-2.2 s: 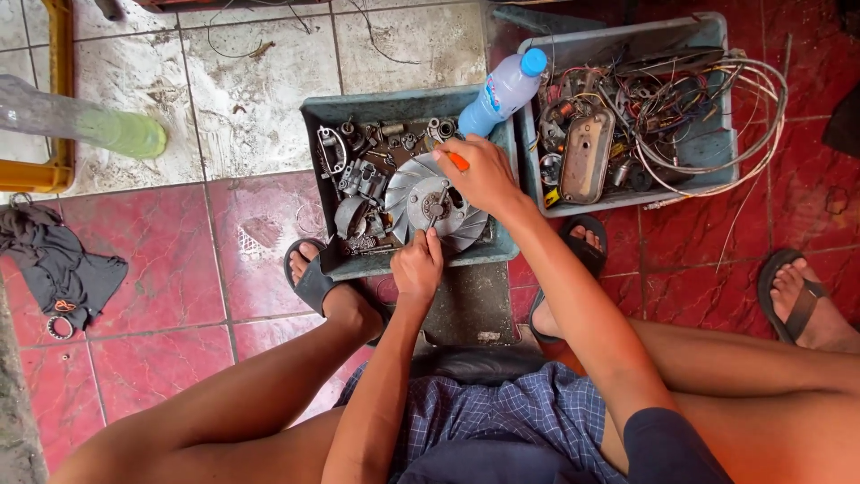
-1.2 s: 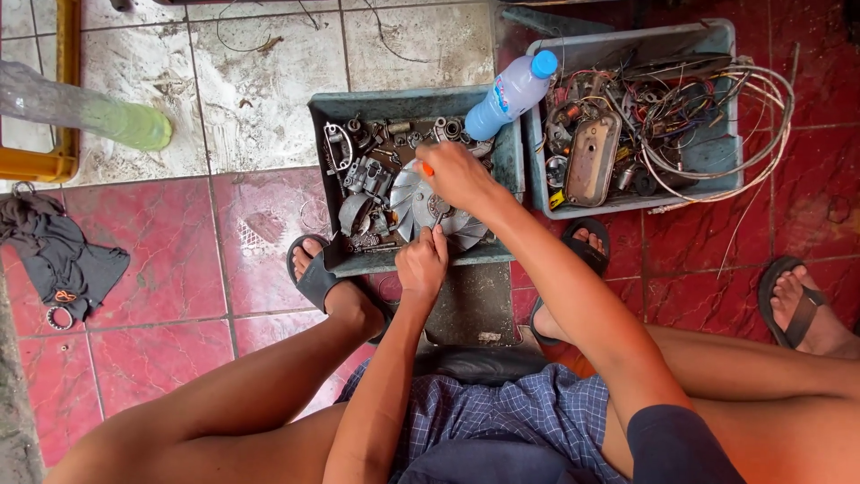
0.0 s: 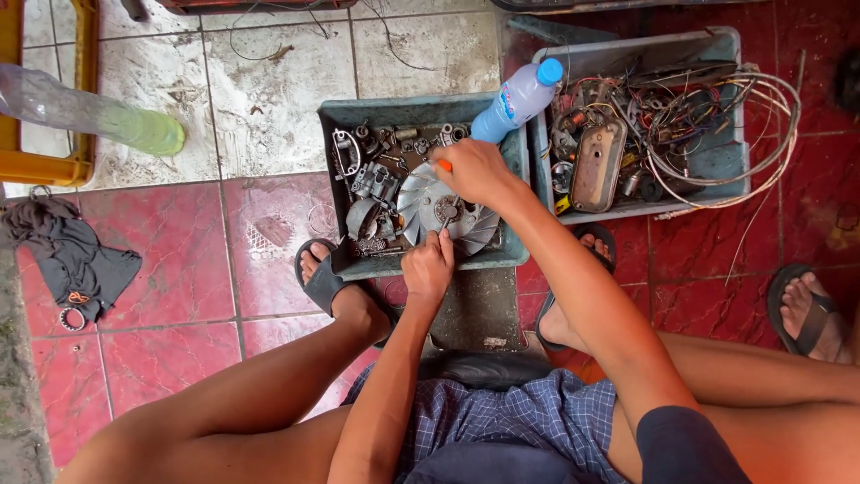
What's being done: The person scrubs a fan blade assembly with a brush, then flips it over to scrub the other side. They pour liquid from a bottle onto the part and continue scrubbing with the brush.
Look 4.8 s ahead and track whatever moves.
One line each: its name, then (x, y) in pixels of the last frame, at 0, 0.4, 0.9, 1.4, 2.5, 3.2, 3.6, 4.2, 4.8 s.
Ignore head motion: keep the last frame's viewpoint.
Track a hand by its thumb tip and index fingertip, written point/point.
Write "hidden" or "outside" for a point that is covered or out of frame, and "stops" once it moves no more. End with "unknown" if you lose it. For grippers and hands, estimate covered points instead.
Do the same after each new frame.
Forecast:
orange-handled brush: (443, 167) (427, 174) (453, 155) (467, 148) (483, 177) (494, 166) (486, 148) (482, 132) (456, 138)
right hand: (440, 164)/(437, 166) (424, 177)/(436, 191) (446, 164)/(449, 176) (460, 143)/(460, 157) (483, 173)/(480, 182) (484, 168)/(481, 176) (482, 146)/(482, 162) (471, 123)/(473, 143) (443, 139)/(458, 154)

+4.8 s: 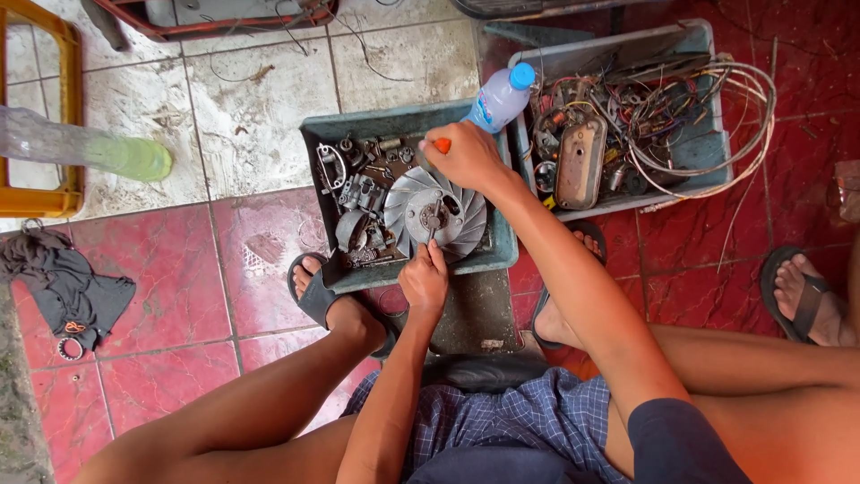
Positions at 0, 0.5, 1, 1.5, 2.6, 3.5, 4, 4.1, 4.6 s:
orange-handled brush: (439, 147) (415, 155) (406, 175) (391, 167) (378, 184) (364, 195) (361, 199) (358, 203) (374, 214)
right hand: (426, 149)/(442, 162) (408, 158)/(434, 171) (392, 181)/(411, 191) (381, 175)/(406, 179) (384, 196)/(394, 199) (362, 201)/(381, 203) (372, 203)/(386, 202) (357, 208)/(373, 208) (382, 217)/(396, 218)

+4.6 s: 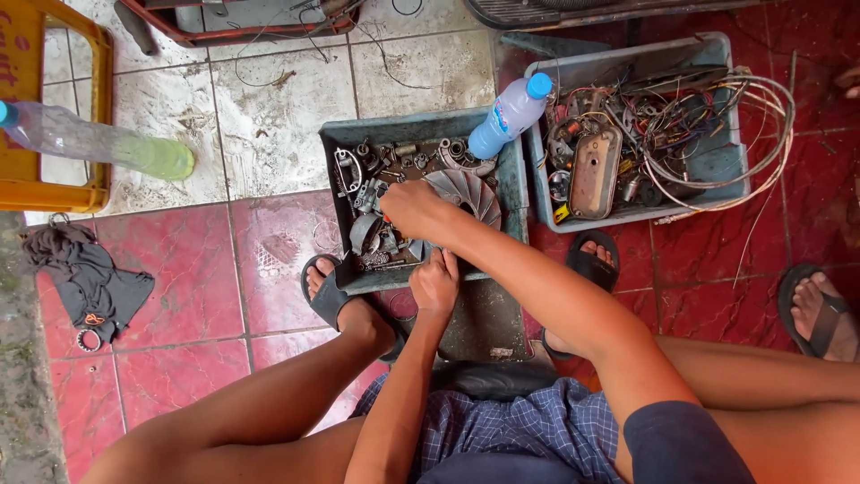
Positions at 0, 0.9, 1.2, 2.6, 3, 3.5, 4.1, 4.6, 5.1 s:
orange-handled brush: (386, 218) (368, 220) (383, 228) (418, 215) (411, 207) (423, 230) (480, 177) (495, 207) (489, 217)
right hand: (393, 220)/(407, 223) (375, 227)/(386, 226) (381, 237)/(388, 234) (415, 222)/(429, 219) (411, 207)/(421, 206) (419, 241)/(427, 238) (464, 176)/(466, 174) (484, 206)/(488, 210) (470, 219)/(478, 223)

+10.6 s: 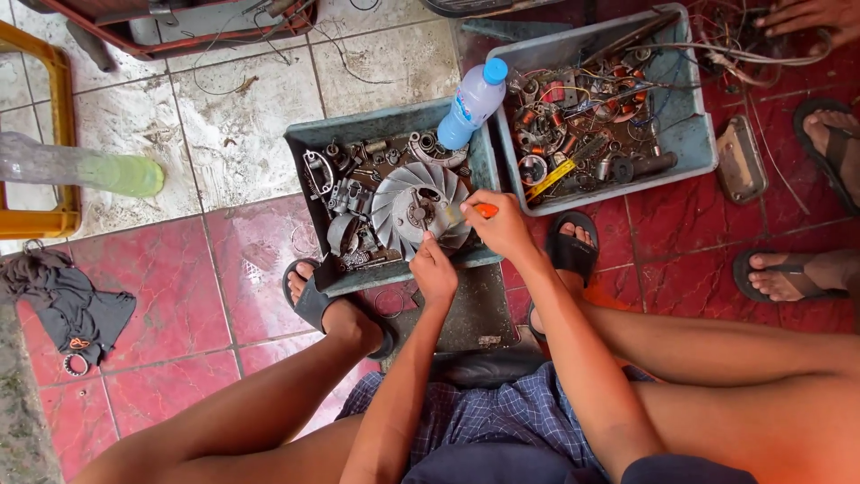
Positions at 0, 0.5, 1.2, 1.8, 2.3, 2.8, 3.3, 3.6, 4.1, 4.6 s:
round finned metal flywheel fan: (421, 211) (422, 209) (422, 212) (425, 218) (426, 220) (429, 213) (441, 220) (455, 230) (455, 215) (442, 215)
orange-handled brush: (472, 211) (485, 204) (487, 196) (495, 209) (474, 190) (501, 216) (493, 204) (488, 222) (503, 257) (447, 263)
left hand: (427, 234)/(442, 259) (427, 235)/(440, 260) (426, 237)/(435, 252) (420, 238)/(420, 247) (417, 230)/(427, 253) (398, 217)/(398, 258) (386, 214)/(393, 256) (422, 205)/(416, 246) (416, 212)/(427, 238) (400, 216)/(410, 217)
right hand: (466, 211)/(463, 212) (478, 207)/(472, 208) (483, 188)/(479, 193) (481, 167)/(476, 182) (461, 192)/(470, 205) (461, 200)/(483, 198) (466, 213)/(486, 222) (467, 231)/(487, 237) (453, 240)/(481, 237) (418, 267)/(426, 238)

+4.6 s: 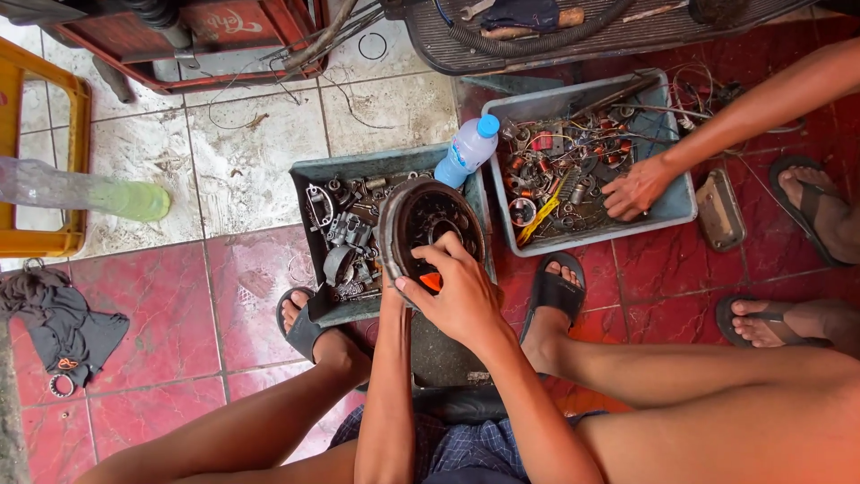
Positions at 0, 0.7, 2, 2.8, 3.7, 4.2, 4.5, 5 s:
round finned metal flywheel fan: (433, 239) (394, 279) (420, 262) (421, 252) (410, 248) (434, 245) (443, 249) (434, 242)
orange-handled brush: (434, 281) (460, 255) (486, 260) (477, 237) (452, 222) (495, 237) (502, 265) (476, 230)
left hand: (394, 239)/(403, 241) (369, 265)/(384, 260) (344, 252)/(379, 243) (371, 239)/(386, 241) (374, 226)/(379, 241) (406, 214)/(402, 233) (423, 217)/(415, 229) (403, 216)/(397, 232)
right hand: (407, 283)/(416, 257) (417, 268)/(430, 258) (450, 244)/(474, 270) (452, 222)/(468, 250) (442, 219)/(449, 221) (481, 225)/(483, 236) (489, 233)/(491, 244) (471, 227)/(481, 233)

